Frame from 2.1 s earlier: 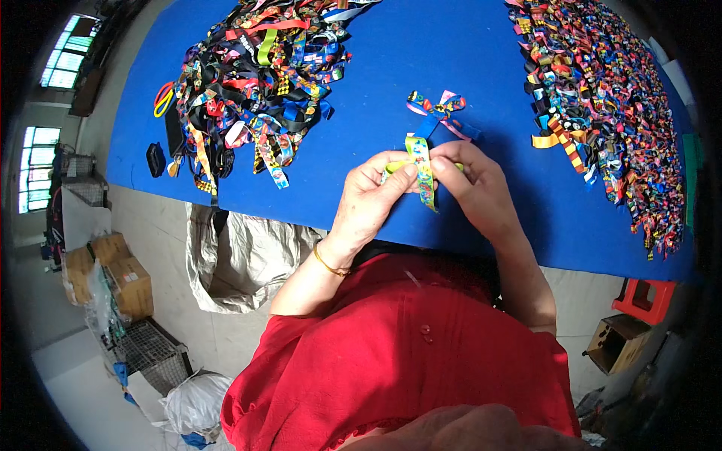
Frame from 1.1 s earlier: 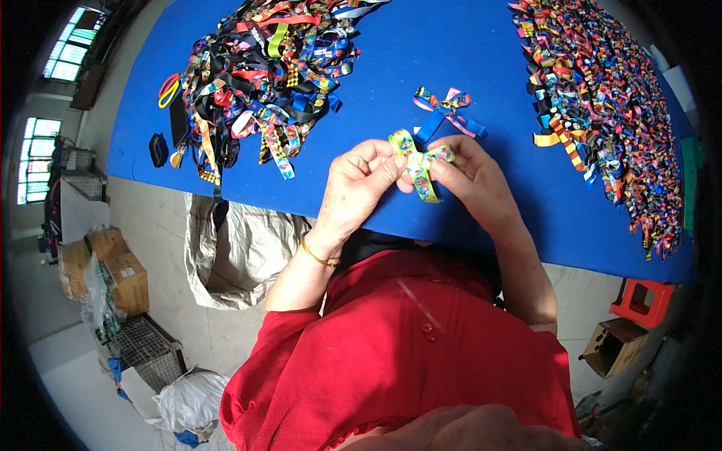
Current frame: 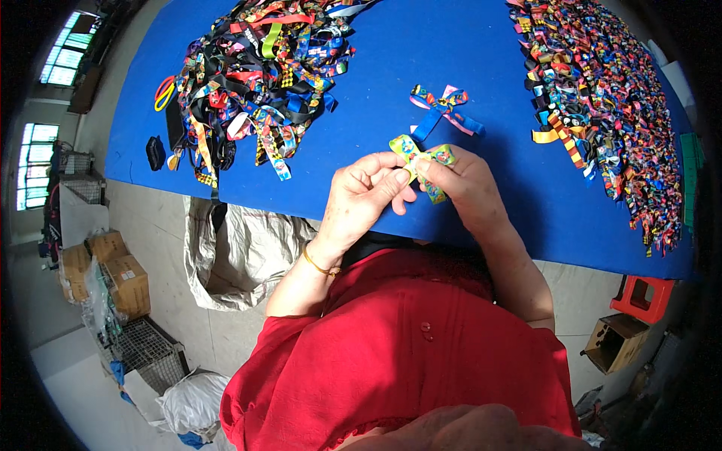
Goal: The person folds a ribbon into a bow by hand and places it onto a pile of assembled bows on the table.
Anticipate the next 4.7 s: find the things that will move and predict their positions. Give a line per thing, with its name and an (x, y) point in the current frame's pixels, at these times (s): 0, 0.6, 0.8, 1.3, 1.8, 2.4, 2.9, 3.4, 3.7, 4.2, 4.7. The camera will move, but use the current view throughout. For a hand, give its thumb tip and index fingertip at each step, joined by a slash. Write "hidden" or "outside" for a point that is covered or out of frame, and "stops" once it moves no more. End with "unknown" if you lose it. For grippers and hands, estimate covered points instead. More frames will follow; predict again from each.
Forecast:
lime green patterned ribbon bow: (419, 165) (412, 168) (413, 170) (416, 176) (408, 179) (408, 180) (405, 179) (404, 182) (403, 183) (403, 182) (408, 179)
left hand: (404, 173)/(410, 164) (401, 164)/(403, 172) (400, 166)/(404, 174) (409, 180)/(405, 180) (395, 188)/(381, 168) (391, 218)/(407, 185) (390, 222)/(405, 190) (349, 235)/(364, 208) (346, 230)/(358, 204) (425, 219)/(443, 190) (412, 225)/(411, 188)
right hand: (421, 164)/(416, 169) (432, 171)/(417, 157) (435, 172)/(422, 151) (436, 171)/(435, 174) (444, 174)/(446, 165) (433, 203)/(424, 189) (426, 204)/(410, 184) (427, 203)/(411, 180) (427, 205)/(412, 181) (428, 211)/(428, 208) (432, 201)/(422, 182)

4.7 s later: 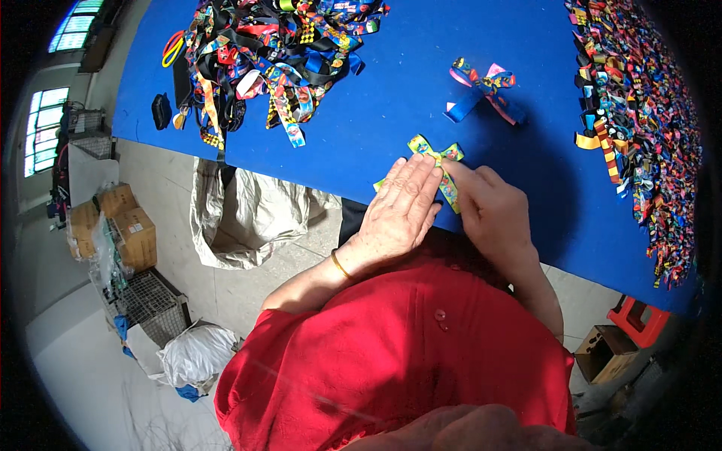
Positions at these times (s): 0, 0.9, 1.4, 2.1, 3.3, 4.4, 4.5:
left hand: (433, 208)/(438, 170) (431, 202)/(440, 162) (432, 204)/(440, 165) (433, 205)/(442, 166) (434, 191)/(445, 159) (423, 217)/(445, 190) (439, 214)/(457, 181)
right hand: (459, 188)/(451, 165) (459, 153)/(468, 164) (444, 154)/(443, 141) (428, 139)/(431, 138) (458, 177)/(444, 151) (449, 187)/(444, 158) (449, 190)/(443, 161)

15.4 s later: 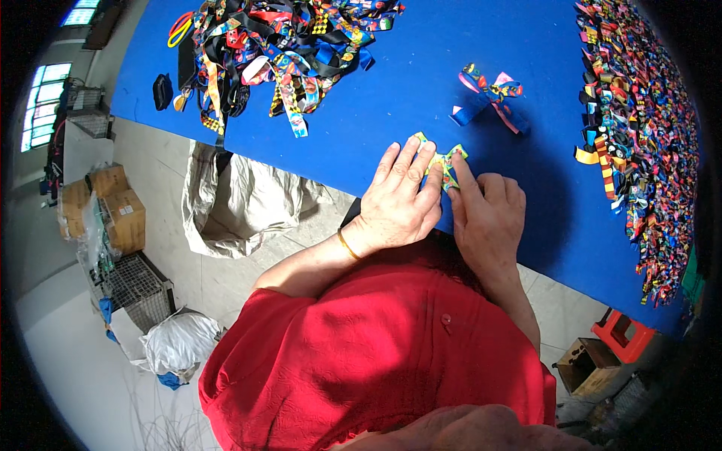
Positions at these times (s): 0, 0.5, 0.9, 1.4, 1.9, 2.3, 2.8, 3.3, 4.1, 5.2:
lime green patterned ribbon bow: (440, 161) (439, 161) (439, 162) (438, 160) (434, 163) (437, 163) (435, 162) (428, 168) (453, 167) (469, 184)
left hand: (432, 198)/(437, 166) (432, 198)/(436, 167) (432, 198)/(437, 167) (422, 200)/(434, 165) (399, 207)/(411, 179) (382, 192)/(387, 172) (383, 170)/(386, 158) (388, 168)/(387, 156) (438, 173)/(433, 143) (463, 181)/(466, 154)
right hand: (458, 192)/(459, 158) (454, 189)/(454, 157) (458, 189)/(453, 159) (456, 187)/(455, 158) (455, 187)/(455, 159) (462, 190)/(466, 158) (476, 186)/(488, 166) (447, 166)/(460, 161) (477, 168)/(488, 168) (484, 198)/(488, 180)

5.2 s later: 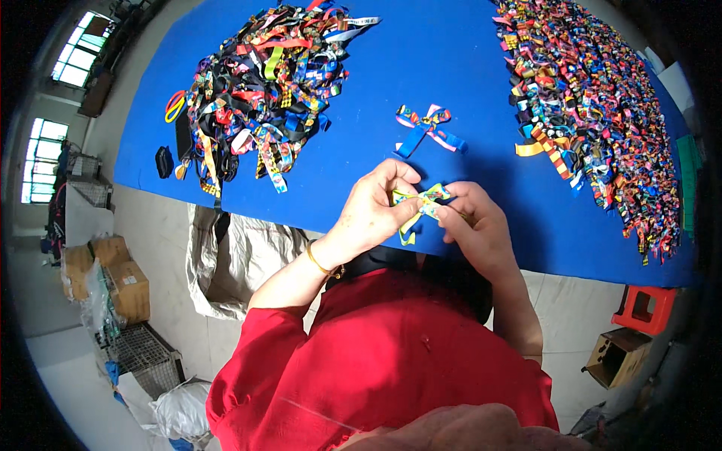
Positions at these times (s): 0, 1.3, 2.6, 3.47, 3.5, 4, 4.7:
left hand: (418, 205)/(416, 182) (379, 250)/(393, 228) (407, 238)/(416, 205) (404, 234)/(415, 208) (403, 233)/(415, 209) (400, 234)/(420, 207) (412, 236)/(423, 206)
right hand: (438, 213)/(440, 198) (431, 224)/(421, 202) (432, 222)/(427, 201) (433, 233)/(436, 214) (432, 235)/(435, 216) (446, 209)/(455, 198) (443, 197)/(451, 203)

